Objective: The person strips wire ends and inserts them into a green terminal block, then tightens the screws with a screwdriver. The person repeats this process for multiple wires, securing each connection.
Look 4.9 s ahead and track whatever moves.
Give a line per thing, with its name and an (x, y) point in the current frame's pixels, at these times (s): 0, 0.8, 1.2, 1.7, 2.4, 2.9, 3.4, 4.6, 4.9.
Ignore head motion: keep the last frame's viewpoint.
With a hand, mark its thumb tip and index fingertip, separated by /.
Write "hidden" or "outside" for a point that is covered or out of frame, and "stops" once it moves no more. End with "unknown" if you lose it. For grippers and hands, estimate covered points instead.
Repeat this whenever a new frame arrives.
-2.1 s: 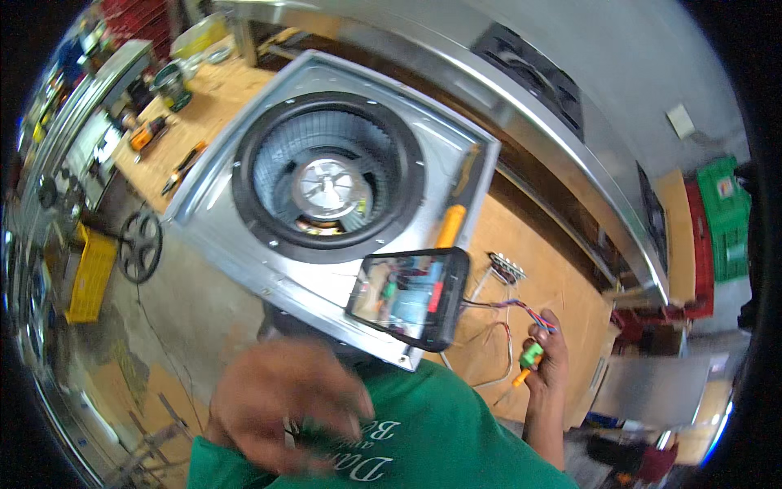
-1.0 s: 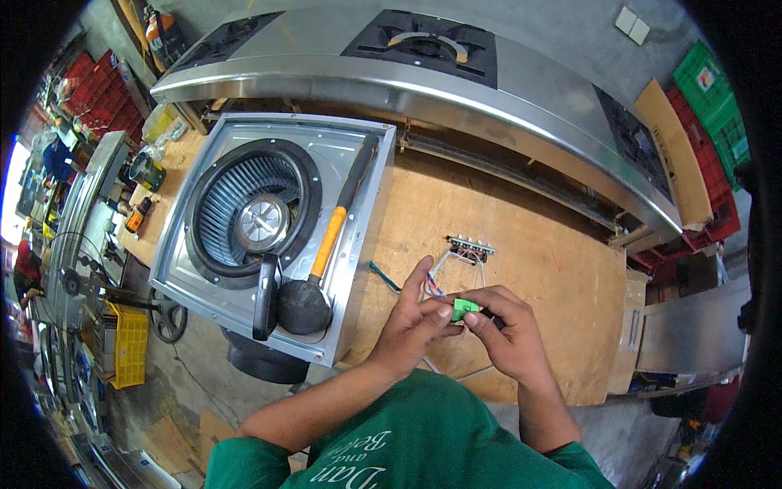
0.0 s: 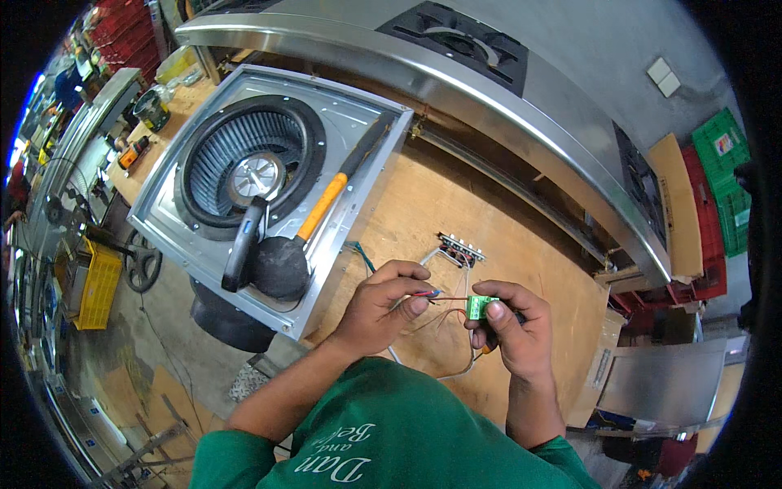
green terminal block: (481, 307) (486, 296) (481, 302) (479, 302) (500, 298) (480, 292) (484, 290) (368, 366) (411, 360)
bundle of colored wires: (430, 296) (447, 317) (436, 315) (442, 306) (449, 300) (432, 296) (441, 308) (434, 295) (441, 292)
left hand: (428, 304)/(432, 291) (447, 324)/(448, 316) (441, 324)/(442, 314) (442, 315)/(446, 302) (437, 289)/(438, 272) (428, 284)/(427, 275) (431, 301)/(438, 293) (429, 299)/(431, 300) (437, 300)/(434, 297)
right hand: (488, 305)/(474, 289) (487, 293)/(479, 283) (479, 307)/(474, 286) (489, 301)/(472, 287) (509, 300)/(495, 286) (485, 292)/(480, 279) (495, 287)/(487, 271) (456, 300)/(447, 285) (448, 295)/(458, 292)

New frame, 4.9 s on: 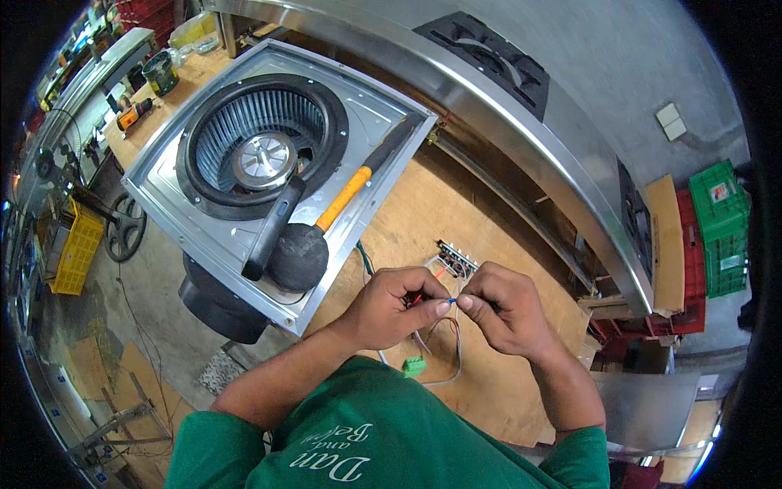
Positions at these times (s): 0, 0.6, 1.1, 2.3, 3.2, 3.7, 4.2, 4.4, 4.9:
green terminal block: (414, 366) (445, 323) (480, 329) (466, 339) (468, 333) (480, 313) (478, 315) (465, 320) (472, 318)
bundle of colored wires: (450, 301) (431, 289) (454, 319) (449, 331) (435, 331) (449, 328) stops
left hand: (446, 308)/(442, 305) (441, 291)/(436, 285) (448, 335)/(452, 322) (445, 341)/(446, 331) (444, 339)/(441, 329) (450, 334)/(448, 325) (440, 336)/(441, 325) stops
right hand: (458, 304)/(466, 302) (439, 333)/(443, 310) (466, 343)/(469, 315) (456, 353)/(454, 327) (457, 348)/(456, 320) (461, 336)/(461, 327) (454, 332)/(456, 325) (453, 337)/(450, 337) (453, 338)/(452, 333)

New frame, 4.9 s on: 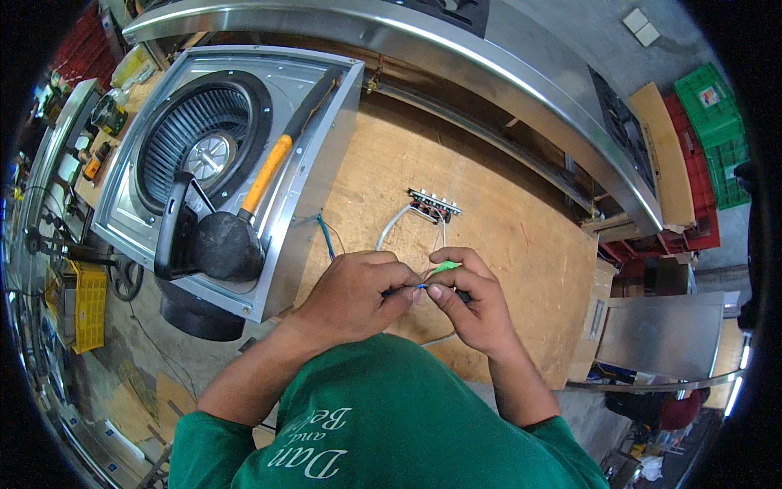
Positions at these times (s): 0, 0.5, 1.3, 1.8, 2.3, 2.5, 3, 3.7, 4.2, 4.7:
green terminal block: (447, 267) (462, 271) (456, 279) hidden hidden hidden (446, 289) (452, 296) (456, 285) (452, 281)
bundle of colored wires: (418, 286) (422, 280) (415, 289) (332, 258) (341, 259) (342, 261) (337, 258) (427, 293) (434, 284) (441, 294)
left hand: (415, 298)/(409, 287) (423, 288)/(419, 279) (419, 297)/(416, 289) (419, 300)/(412, 290) (422, 319)/(427, 306) (430, 321)/(436, 303) (418, 312)/(415, 305) (423, 304)/(418, 296) (430, 294)/(426, 287) (437, 302)/(439, 290)
right hand: (429, 293)/(428, 287) (428, 288)/(435, 274) (433, 295)/(431, 284) (430, 289)/(429, 292) (443, 293)/(429, 295) (443, 298)/(436, 303) (430, 309)/(434, 302) (436, 302)/(437, 292) (458, 279)/(443, 272) (447, 285)/(440, 271)

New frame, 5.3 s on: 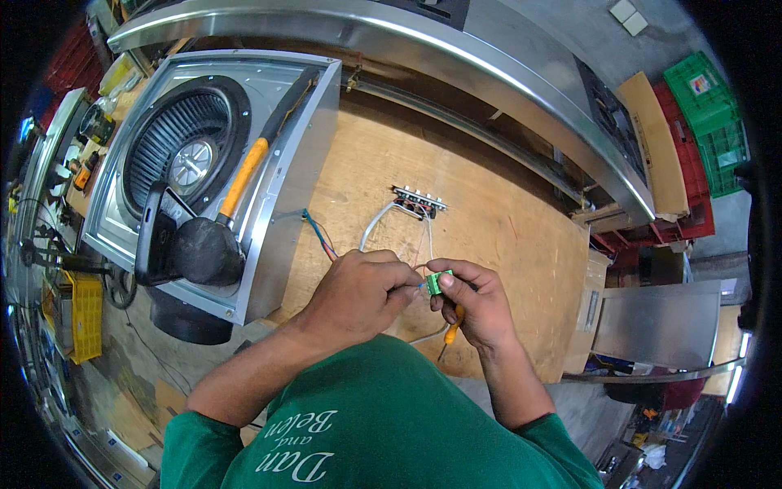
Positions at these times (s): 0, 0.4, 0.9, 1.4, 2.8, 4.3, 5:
green terminal block: (437, 282) (435, 282) (432, 284) (425, 285) (416, 290) (397, 304) (397, 299)
orange-handled screwdriver: (453, 328) (451, 326) (451, 329) (457, 329) hidden (431, 316) (422, 301)
bundle of colored wires: (420, 285) (416, 281) (414, 286) (409, 286) (393, 289) (378, 307) (376, 303)
left hand: (415, 293)/(415, 281) (414, 289)/(415, 270) (413, 294)/(420, 273) (410, 294)/(412, 276) (402, 303)/(415, 270) (385, 317)/(386, 301) (384, 314)/(380, 299)
right hand: (440, 276)/(426, 267) (432, 281)/(425, 265) (428, 283)/(419, 271) (422, 282)/(413, 274) (413, 301)/(422, 305) (446, 310)/(439, 283) (443, 292)/(438, 272)

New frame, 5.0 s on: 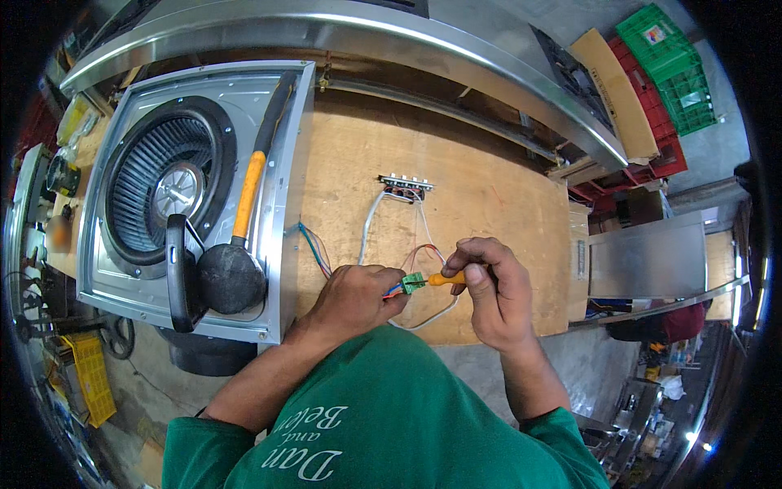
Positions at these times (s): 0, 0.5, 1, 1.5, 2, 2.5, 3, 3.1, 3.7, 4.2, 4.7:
green terminal block: (413, 282) (414, 278) (417, 276) (415, 275) (416, 273) (415, 269) stops
orange-handled screwdriver: (448, 279) (461, 273) (453, 287) (450, 271) (455, 270) (461, 256) stops
left hand: (404, 300)/(396, 286) (405, 295)/(397, 283) (410, 292)/(401, 280) (409, 293)/(400, 276) (411, 290)/(401, 276) (409, 288)/(396, 274) (408, 288)/(395, 277) stops
right hand: (466, 266)/(457, 249) (459, 276)/(458, 243) (444, 300)/(434, 262) (449, 287)/(438, 246) (448, 290)/(440, 249) (444, 276)/(445, 223) (447, 273)/(449, 224) (443, 275)/(444, 228) (446, 264)/(450, 232) (451, 271)/(448, 241) (443, 257)/(457, 236)

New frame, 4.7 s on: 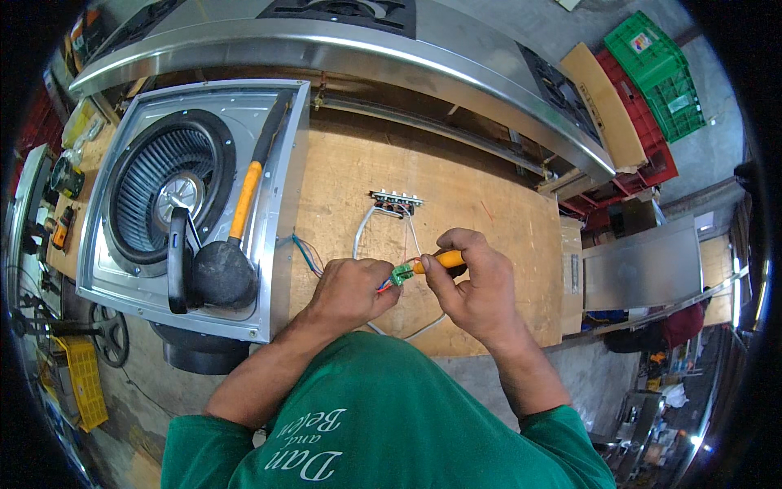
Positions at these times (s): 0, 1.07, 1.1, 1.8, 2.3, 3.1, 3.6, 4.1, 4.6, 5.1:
green terminal block: (402, 273) (419, 246) (418, 245) (417, 217) (420, 218) (417, 239) (414, 238) (409, 246) stops
orange-handled screwdriver: (442, 260) (447, 288) (445, 289) (450, 267) (455, 266) (455, 283) (451, 288) (423, 226) (411, 233) (416, 234)
bundle of colored wires: (384, 285) (392, 261) (391, 260) (395, 230) (397, 232) (395, 253) (394, 248) (394, 258) stops
left hand: (396, 289)/(380, 281) (410, 280)/(400, 247) (405, 275)/(397, 246) (389, 246)/(384, 241) (392, 244)/(383, 243) (404, 261)/(387, 251) (413, 265)/(400, 233) (406, 268)/(397, 246) (408, 264)/(397, 252) (408, 265)/(394, 255)
right hand: (425, 261)/(437, 240) (424, 245)/(414, 236) (427, 240)/(415, 232) (424, 203)/(413, 205) (428, 207)/(413, 204) (420, 241)/(412, 227) (414, 243)/(409, 225) (433, 218)/(425, 170) (407, 241)/(383, 208) (422, 247)/(388, 207)

